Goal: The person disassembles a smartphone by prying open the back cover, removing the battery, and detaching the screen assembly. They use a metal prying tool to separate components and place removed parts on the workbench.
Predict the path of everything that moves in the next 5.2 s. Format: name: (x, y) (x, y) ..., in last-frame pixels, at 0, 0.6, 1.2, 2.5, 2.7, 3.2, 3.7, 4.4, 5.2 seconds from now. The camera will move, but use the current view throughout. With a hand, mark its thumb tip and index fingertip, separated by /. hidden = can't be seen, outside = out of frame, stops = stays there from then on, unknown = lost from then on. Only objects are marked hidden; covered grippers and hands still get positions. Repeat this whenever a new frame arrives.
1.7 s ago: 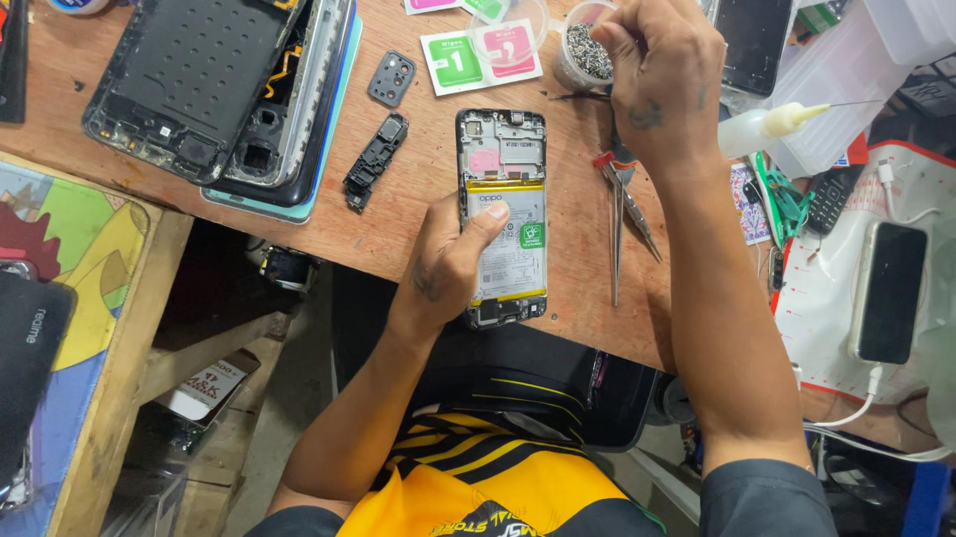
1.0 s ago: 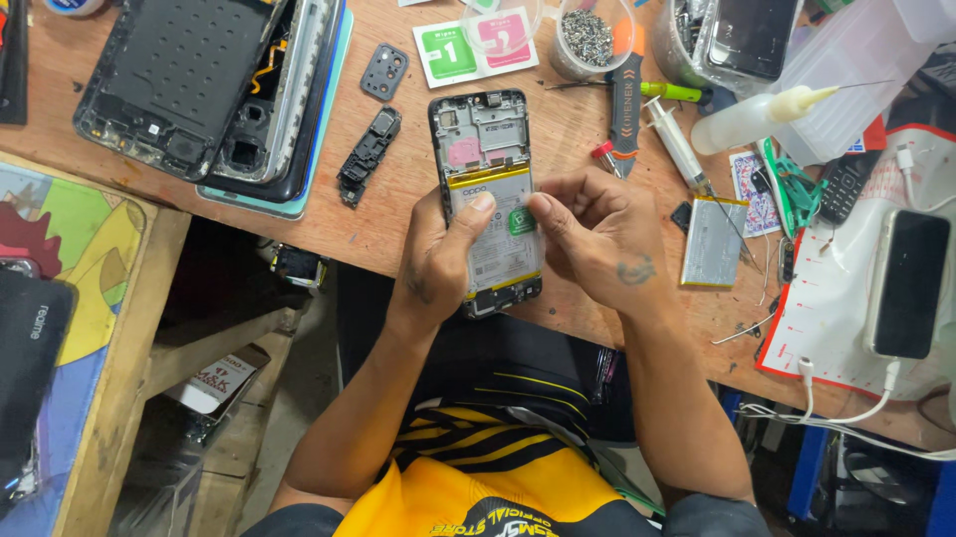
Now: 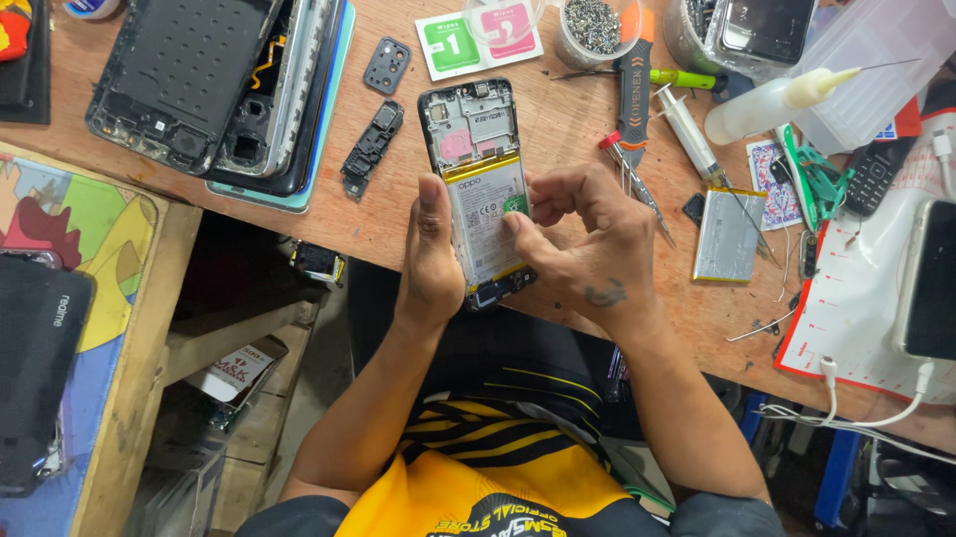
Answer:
smartphone chassis frame: (478, 194) (473, 184) (480, 184) (474, 185) (476, 191) (474, 169) (453, 178) (379, 221) (481, 263)
OPPO battery with yellow edges and green pull tab: (488, 221) (483, 211) (491, 214) (481, 217) (482, 224) (505, 239) (507, 248) (511, 192) (429, 177)
left hand: (421, 185)/(503, 170) (436, 197)/(498, 173) (472, 178)/(516, 174) (509, 201)/(516, 139) (522, 216)/(523, 149) (424, 171)/(503, 127) (422, 214)/(484, 172) (278, 218)/(395, 159) (421, 239)/(488, 212)
right hand: (512, 214)/(533, 183) (519, 211)/(514, 182) (517, 207)/(535, 168) (522, 212)/(541, 216) (526, 225)/(544, 226) (547, 255)/(565, 257) (520, 285)/(576, 265) (521, 237)/(550, 160) (496, 249)/(502, 215)

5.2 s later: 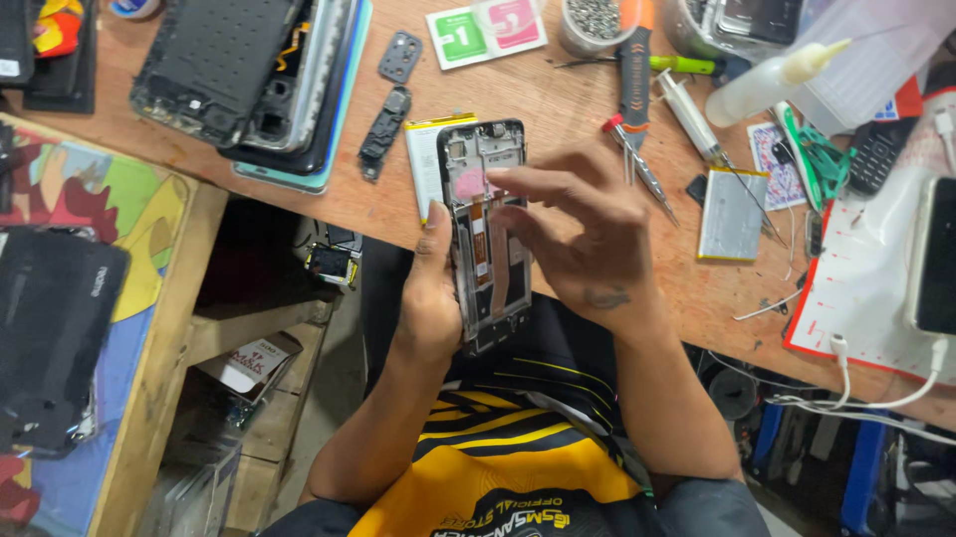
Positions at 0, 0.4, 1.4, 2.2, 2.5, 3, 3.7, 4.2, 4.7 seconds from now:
smartphone chassis frame: (487, 236) (512, 231) (546, 187) (567, 176) (567, 176) (571, 175) (606, 174) (621, 194) (603, 200)
cracked phone screen with orange flex cable: hidden hidden (536, 181) (555, 175) (556, 174) (560, 172) (587, 171) (593, 191) (600, 198)
left hand: (430, 211)/(493, 187) (462, 202)/(517, 188) (522, 168)/(528, 123) (588, 234)/(526, 130) (592, 228)/(529, 128) (596, 226)/(538, 113) (607, 244)/(556, 106) (639, 263)/(600, 120) (639, 266)/(606, 144)
right hand: (500, 213)/(504, 176) (543, 213)/(555, 203) (554, 299)/(565, 229) (587, 280)/(580, 224) (587, 272)/(578, 219) (588, 272)/(582, 218) (604, 295)/(613, 234) (615, 312)/(617, 249) (606, 310)/(628, 248)

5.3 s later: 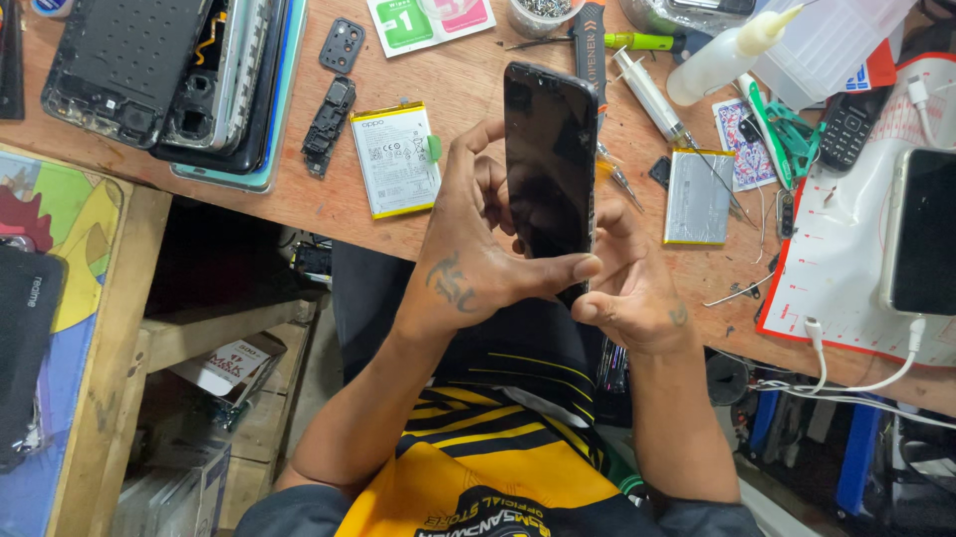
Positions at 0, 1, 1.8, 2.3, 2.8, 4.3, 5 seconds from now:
smartphone chassis frame: (556, 183) (563, 187) (522, 145) (465, 149) (453, 153) (464, 153) (460, 146)
cracked phone screen with orange flex cable: (550, 180) (560, 185) (520, 140) (479, 140) (481, 147) (546, 112) (551, 120)
left hand: (591, 269)/(512, 124) (599, 274)/(539, 175) (514, 164)/(508, 158) (467, 182)/(465, 122) (470, 172)/(458, 127) (467, 207)/(407, 134) (437, 188)/(467, 175)
right hand: (578, 308)/(585, 218) (578, 328)/(547, 174) (589, 200)/(540, 172) (482, 257)/(517, 167) (507, 217)/(517, 180) (602, 167)/(599, 138) (603, 192)/(599, 155)

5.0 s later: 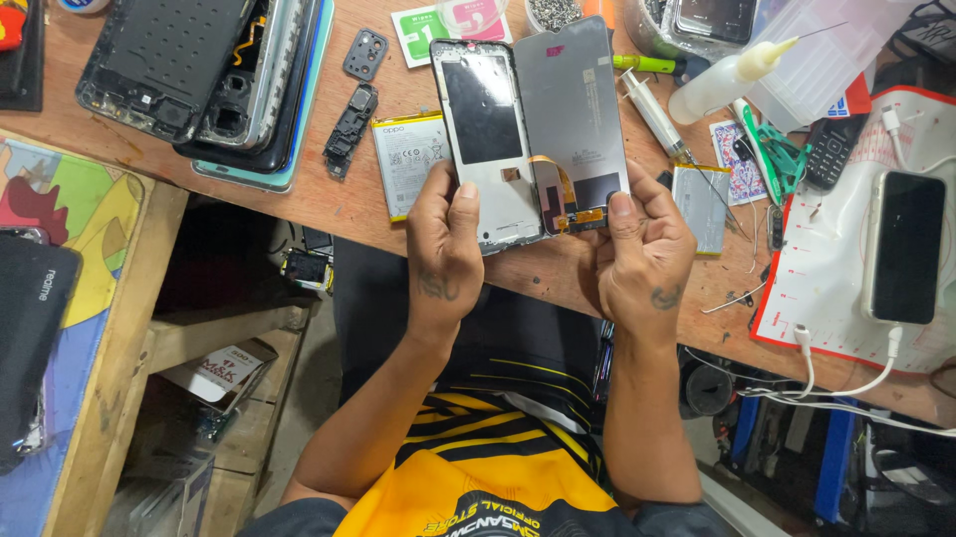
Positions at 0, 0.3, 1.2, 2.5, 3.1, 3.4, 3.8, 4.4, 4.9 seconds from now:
smartphone chassis frame: (488, 146) (486, 142) (489, 154) (506, 164) (510, 162) stops
cracked phone screen with orange flex cable: (574, 127) (570, 125) (577, 136) (600, 168) (602, 171) stops
left hand: (465, 186)/(492, 175) (464, 181)/(471, 158) (523, 239)/(503, 181) (521, 244)/(493, 165) (520, 249)/(501, 168) (519, 250)/(499, 170) (517, 257)/(504, 180) (520, 235)/(518, 206) (520, 241)/(523, 220)
right hand: (621, 196)/(616, 162) (615, 202)/(613, 167) (581, 211)/(622, 140) (551, 240)/(567, 198) (562, 243)/(564, 202) (565, 247)/(566, 214) (575, 256)/(562, 204) (553, 233)/(563, 193) (565, 234)/(560, 209)

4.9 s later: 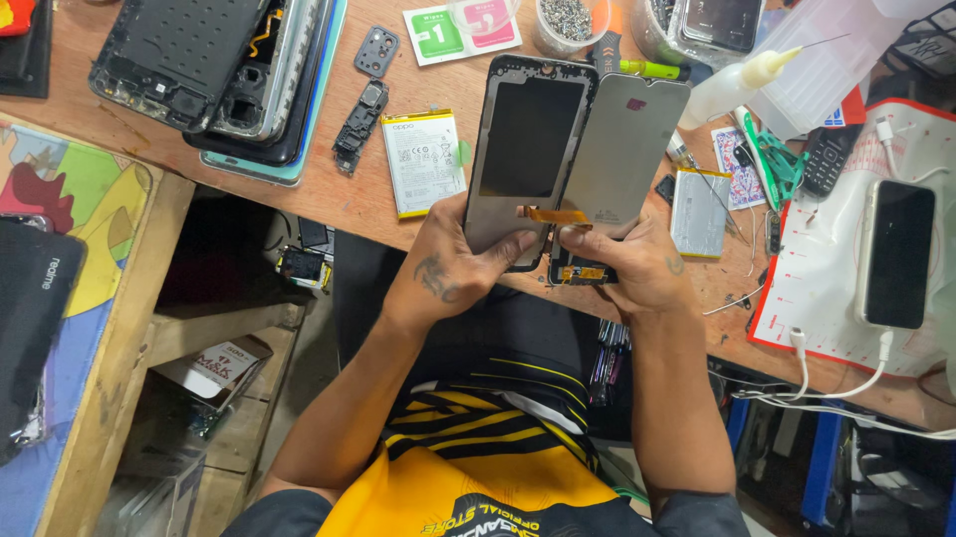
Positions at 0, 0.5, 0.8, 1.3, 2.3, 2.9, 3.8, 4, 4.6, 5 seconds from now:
cracked phone screen with orange flex cable: (615, 176) (616, 176) (617, 176) (617, 177) (630, 179) (631, 171) (604, 167) (604, 166) (628, 172) (636, 170)
left hand: (531, 239)/(534, 219) (532, 234)/(534, 216) (532, 235)/(534, 215) (532, 237)/(528, 216) (531, 238)/(528, 219) (531, 229)/(533, 217) (524, 229)/(518, 193) (525, 226)/(514, 179) (520, 226)/(520, 179) (522, 224)/(528, 199)
right hand: (574, 234)/(569, 209) (578, 233)/(575, 206) (580, 236)/(573, 207) (583, 237)/(580, 193) (592, 242)/(595, 215) (589, 238)/(598, 219) (554, 218)/(572, 188) (547, 216)/(575, 177) (612, 219)/(616, 171) (645, 208)/(630, 168)

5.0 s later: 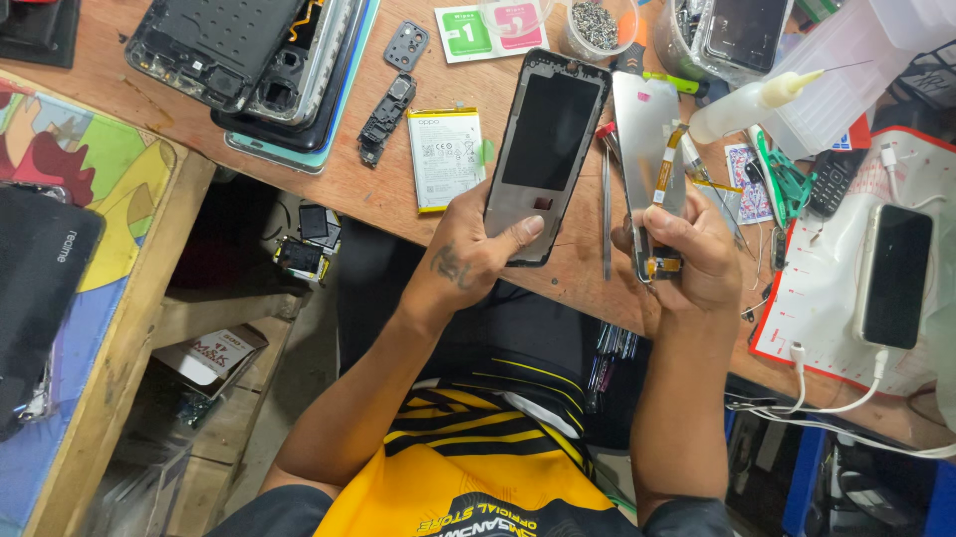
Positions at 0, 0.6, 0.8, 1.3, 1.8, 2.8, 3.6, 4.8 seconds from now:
smartphone chassis frame: (545, 157) (534, 155) (530, 155) (521, 151) (534, 155) (517, 154) stops
cracked phone screen with orange flex cable: (651, 176) (730, 156) (744, 157) (868, 205) (661, 200) (690, 208) (870, 403) hidden
left hand: (539, 223)/(544, 198) (530, 220)/(535, 192) (528, 212)/(535, 186) (526, 207)/(528, 187) (548, 201)/(511, 119) (608, 259)/(598, 259) (699, 327)/(693, 323) (657, 283)/(661, 273)
right hand: (660, 213)/(644, 174) (681, 208)/(714, 160) (685, 219)/(725, 169) (804, 253)/(858, 184) (629, 243)/(646, 203) (662, 239)/(671, 216) (856, 429)/(857, 406) (714, 425)/(726, 415)

